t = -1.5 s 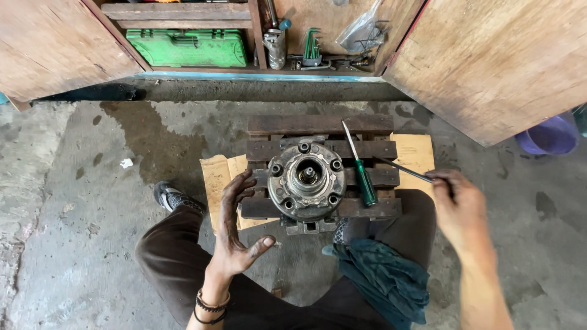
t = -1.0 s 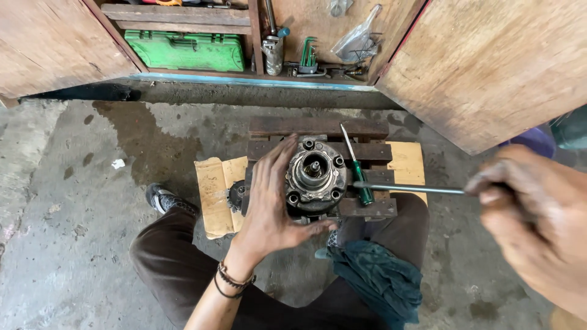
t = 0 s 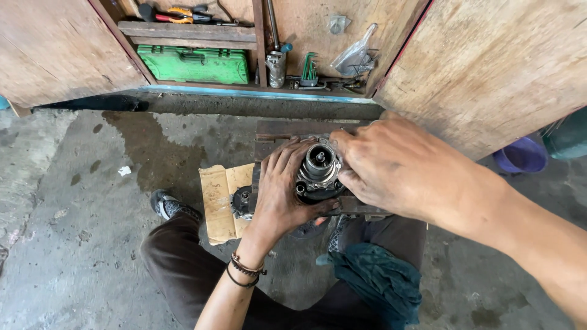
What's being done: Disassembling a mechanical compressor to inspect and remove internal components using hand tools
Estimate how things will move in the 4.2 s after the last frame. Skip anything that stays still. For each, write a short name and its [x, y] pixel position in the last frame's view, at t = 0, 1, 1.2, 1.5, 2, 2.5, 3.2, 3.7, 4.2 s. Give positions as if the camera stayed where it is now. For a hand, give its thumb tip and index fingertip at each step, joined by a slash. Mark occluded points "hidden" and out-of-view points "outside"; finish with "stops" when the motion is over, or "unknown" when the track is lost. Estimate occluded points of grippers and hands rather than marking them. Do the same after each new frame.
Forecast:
metal compressor: [316, 174] [318, 177] [317, 178] [316, 178] [317, 177] [317, 179] [318, 179] [319, 181] [320, 186]
left hand: [333, 205]/[316, 144] [333, 210]/[314, 149] [334, 210]/[316, 151] [333, 208]/[313, 151] [335, 208]/[315, 152] [334, 210]/[316, 153] [324, 224]/[318, 140] [328, 217]/[333, 150] [327, 223]/[340, 165]
right hand: [351, 171]/[352, 149] [366, 181]/[381, 197] [362, 182]/[374, 176] [353, 186]/[369, 190] [346, 189]/[368, 198] [355, 181]/[374, 175] [353, 181]/[374, 180] [374, 163]/[405, 178] [451, 179]/[450, 174]

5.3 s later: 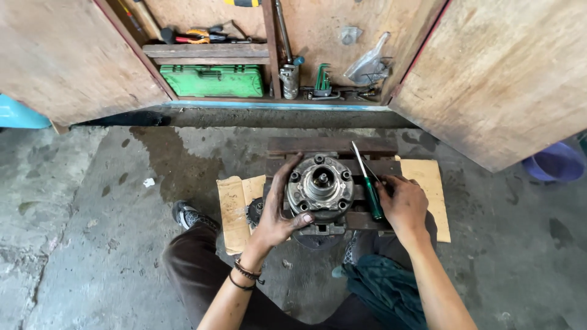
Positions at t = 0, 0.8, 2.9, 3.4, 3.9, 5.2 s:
metal compressor: [320, 191] [306, 189] hidden hidden hidden [280, 180]
black T-handle socket wrench: [374, 176] hidden [389, 180] [389, 180] [389, 180] hidden
claw hammer with red and black handle: hidden hidden [394, 230] [402, 244] [425, 230] [403, 178]
left hand: [319, 222]/[300, 158] [292, 215]/[285, 168] unknown
right hand: [379, 184]/[382, 182] [294, 202]/[305, 161] [411, 275]/[415, 273] [388, 260]/[394, 263] [412, 268]/[413, 267] [423, 209]/[426, 197]

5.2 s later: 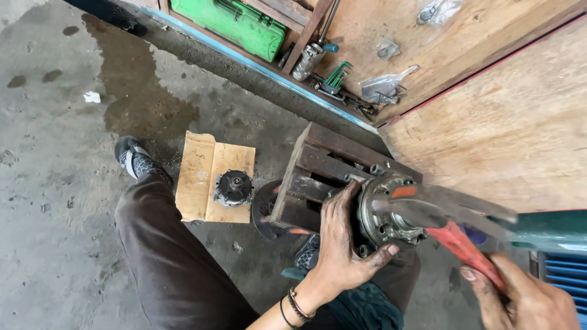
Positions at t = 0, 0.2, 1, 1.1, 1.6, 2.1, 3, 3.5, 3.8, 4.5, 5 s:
metal compressor: [383, 213] [385, 212] [382, 212] [384, 213] [388, 218] [391, 217] [381, 214] [378, 214] [381, 219] [391, 215] [395, 200]
claw hammer with red and black handle: [454, 238] [491, 248] [455, 246] [464, 248] [513, 275] [536, 263] [455, 201] [458, 205] [431, 216] stops
left hand: [396, 248]/[356, 184] [396, 248]/[358, 185] [395, 246]/[363, 187] [396, 247]/[364, 187] [380, 276]/[363, 184] [375, 272]/[366, 189] [361, 249]/[359, 187] [348, 247]/[358, 186] [340, 252]/[361, 185] [356, 262]/[366, 181] [378, 248]/[367, 168]
right hand: [477, 277]/[482, 267] [500, 287]/[508, 274] [467, 285]/[472, 281] [470, 287]/[480, 282] [506, 307]/[498, 301] [514, 301]/[508, 289] [427, 196]/[424, 219] [422, 199]/[430, 210] [435, 248]/[454, 192] [384, 236]/[424, 188] [426, 206]/[420, 159]

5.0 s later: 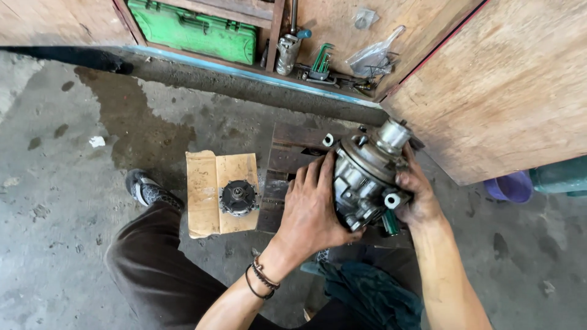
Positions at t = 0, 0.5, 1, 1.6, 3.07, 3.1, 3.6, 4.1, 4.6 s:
metal compressor: [367, 179] [360, 162] [361, 162] [364, 160] [364, 163] [364, 163] [358, 163] stops
left hand: [359, 234]/[331, 151] [362, 220]/[322, 142] [364, 212]/[319, 145] [368, 211]/[320, 145] [372, 214]/[323, 154] [372, 214]/[323, 154] [372, 210]/[323, 158] [371, 214]/[323, 157] [369, 217]/[321, 154]
right hand: [396, 179]/[389, 128] [393, 151]/[382, 128] [397, 161]/[370, 125] [398, 162]/[374, 135] [369, 133]/[362, 115] [368, 132]/[361, 114] [359, 133]/[351, 119] [362, 129]/[355, 122] [365, 125]/[354, 115]

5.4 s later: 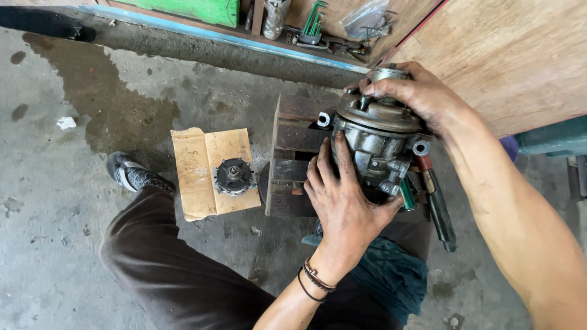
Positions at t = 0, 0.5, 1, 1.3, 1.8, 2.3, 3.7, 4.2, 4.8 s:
metal compressor: [376, 139] [375, 145] [377, 143] [368, 139] [377, 167] [379, 157] [381, 136] [369, 136] [393, 141]
left hand: [397, 195]/[338, 136] [400, 190]/[336, 139] [397, 193]/[336, 134] [381, 186]/[326, 135] [369, 128]/[365, 112] [399, 208]/[334, 146] [379, 189]/[344, 119] [336, 206]/[322, 138] [338, 173]/[362, 157]
right hand: [372, 92]/[380, 82] [373, 103]/[372, 77] [373, 97]/[365, 86] [365, 95]/[372, 64] [365, 116]/[358, 94] [357, 122]/[358, 96] [387, 94]/[377, 81] [387, 86]/[402, 61] [386, 74]/[383, 67]

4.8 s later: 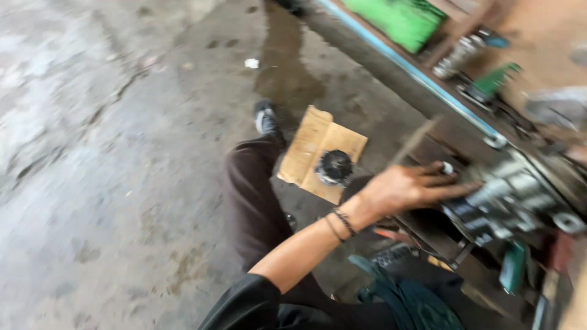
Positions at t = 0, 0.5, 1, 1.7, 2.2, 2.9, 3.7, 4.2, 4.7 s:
metal compressor: [514, 197] [520, 191] [504, 185] [464, 187] [475, 185] [465, 180] [470, 176] [468, 177] [462, 178]
left hand: [437, 192]/[472, 183] [437, 198]/[464, 187] [447, 199]/[458, 186] [441, 204]/[446, 194] [442, 205]/[439, 196] [441, 210]/[436, 196] [447, 210]/[444, 191] [440, 205]/[451, 196] [430, 201]/[442, 191]
right hand: [544, 135]/[545, 129] [585, 148]/[575, 140] [573, 156]/[536, 134] [519, 138]/[498, 142] [503, 138]/[483, 144] [479, 124]/[464, 129] [483, 121]/[469, 132] [488, 125]/[472, 131] [489, 126]/[477, 129]

